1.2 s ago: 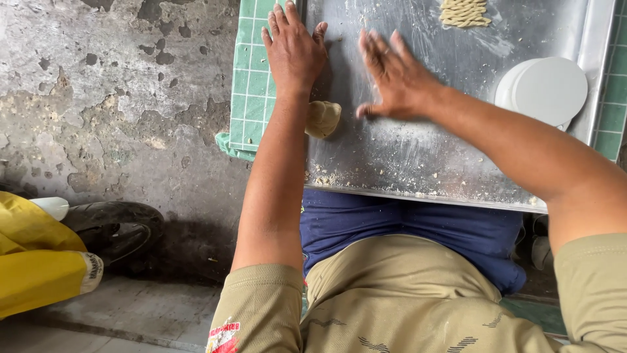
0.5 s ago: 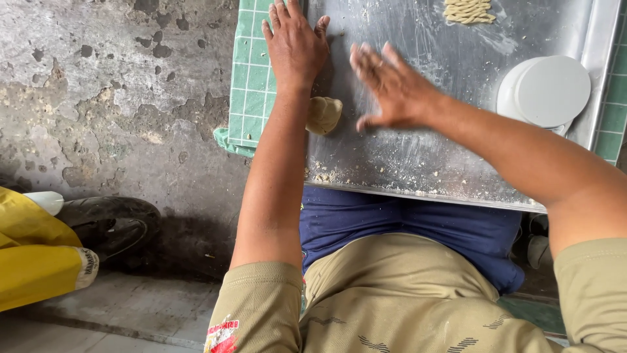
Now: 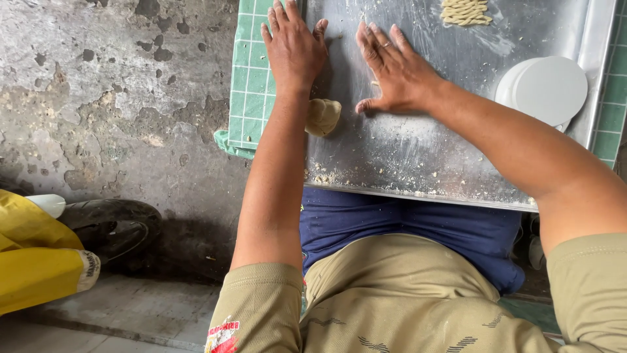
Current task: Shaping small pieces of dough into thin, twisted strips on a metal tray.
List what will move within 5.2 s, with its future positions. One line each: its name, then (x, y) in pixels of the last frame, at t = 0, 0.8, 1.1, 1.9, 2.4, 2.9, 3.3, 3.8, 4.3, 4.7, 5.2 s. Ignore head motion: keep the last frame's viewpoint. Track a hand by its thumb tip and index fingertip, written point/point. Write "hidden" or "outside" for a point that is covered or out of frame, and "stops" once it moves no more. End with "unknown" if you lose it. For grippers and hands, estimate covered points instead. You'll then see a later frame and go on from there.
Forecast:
thin dough strip: (375, 83) (377, 113) (377, 99) hidden hidden hidden hidden hidden hidden (389, 99) hidden
left hand: (322, 20)/(287, 0) (323, 19)/outside (323, 19)/outside (323, 21)/(288, 0) (324, 19)/(287, 0) (325, 20)/(289, 2) (324, 20)/(290, 3) (326, 17)/(289, 2) (324, 17)/(288, 1) (338, 39)/(323, 1) (390, 140)/(379, 106)
right hand: (353, 114)/(358, 33) (367, 123)/(365, 70) (358, 111)/(357, 56) (348, 60)/(356, 3) (345, 67)/(354, 13) (349, 62)/(359, 3) (342, 70)/(354, 6) (344, 120)/(336, 32) (349, 146)/(332, 63) (431, 65)/(436, 23) (395, 140)/(387, 105)

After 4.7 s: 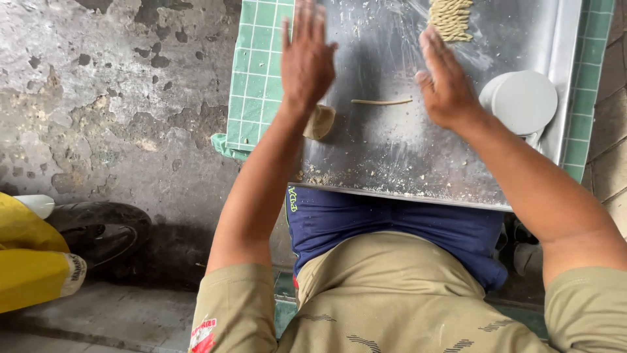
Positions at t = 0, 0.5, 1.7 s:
thin dough strip: (382, 102) hidden (386, 136)
left hand: (335, 45)/(322, 10) (382, 142)/(372, 109) (387, 165)/(376, 136)
right hand: (421, 70)/(425, 32) (387, 141)/(380, 108) (395, 165)/(395, 133)

